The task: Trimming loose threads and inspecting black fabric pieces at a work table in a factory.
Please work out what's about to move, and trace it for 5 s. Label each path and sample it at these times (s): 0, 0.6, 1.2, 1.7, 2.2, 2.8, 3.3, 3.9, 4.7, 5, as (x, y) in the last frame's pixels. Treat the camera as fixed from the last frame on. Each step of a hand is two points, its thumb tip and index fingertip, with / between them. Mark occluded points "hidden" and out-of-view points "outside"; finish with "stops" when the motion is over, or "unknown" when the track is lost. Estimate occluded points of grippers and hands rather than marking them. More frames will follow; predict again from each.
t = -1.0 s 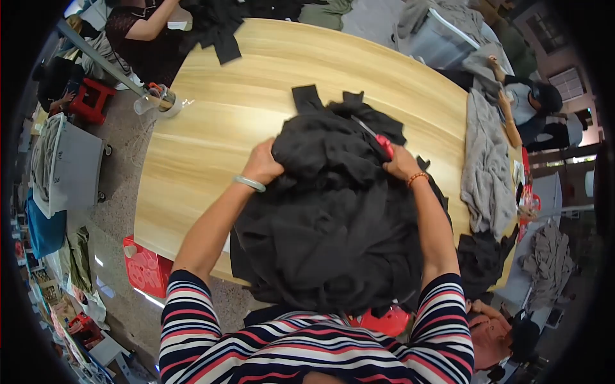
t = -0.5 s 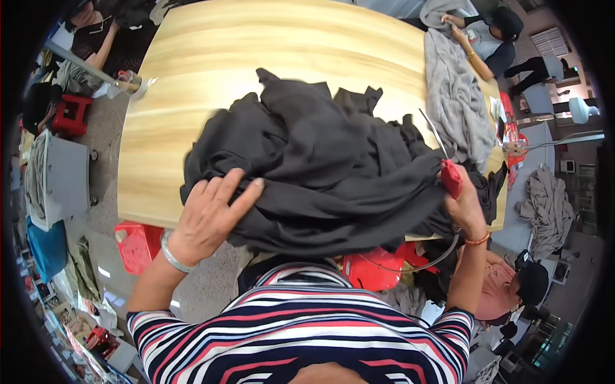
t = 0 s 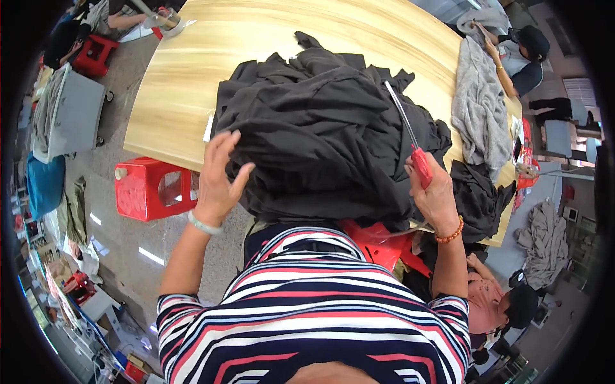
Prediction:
red-handled thread trimmer: (416, 154) (359, 204) (447, 67) (434, 158) (380, 229) (379, 221) (397, 205) (395, 202) (317, 205) hidden
black buttoned garment: hidden (292, 208) (346, 127) (340, 120) (350, 126) (347, 126) (348, 122) (335, 116) (386, 147) (405, 169)
left hand: (251, 167)/(242, 142) (255, 207)/(254, 197) (255, 62)/(239, 52) (321, 162)/(321, 150) (314, 135)/(321, 137) (319, 130)/(322, 134) (337, 115)/(333, 121) (324, 126)/(323, 131) (301, 158)/(308, 158) (379, 205)/(389, 203)
right hand: (411, 169)/(414, 161) (357, 226)/(364, 199) (447, 98)/(452, 86) (431, 174)/(436, 166) (388, 249)/(394, 237) (386, 244)/(394, 229) (399, 227)/(404, 209) (407, 227)/(407, 209) (346, 224)/(341, 197) (368, 192)/(368, 184)

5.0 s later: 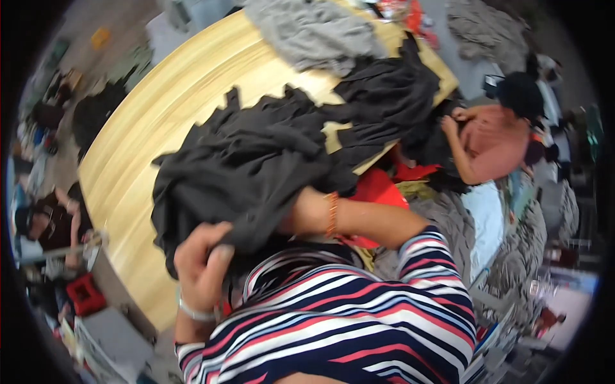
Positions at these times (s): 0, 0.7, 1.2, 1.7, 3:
red-handled thread trimmer: hidden hidden hidden (381, 99) (198, 194)
black buttoned garment: (248, 192) (248, 189) (307, 95) (373, 100) (373, 100)
left hand: (230, 257)/(235, 248) (283, 249)/(287, 246) (325, 213)/(332, 204) (273, 223)/(274, 212) (163, 213)/(163, 207)
right hand: (269, 219)/(265, 213) (299, 211)/(295, 195) (352, 127)/(353, 113) (376, 112)/(382, 101) (202, 211)/(193, 185)

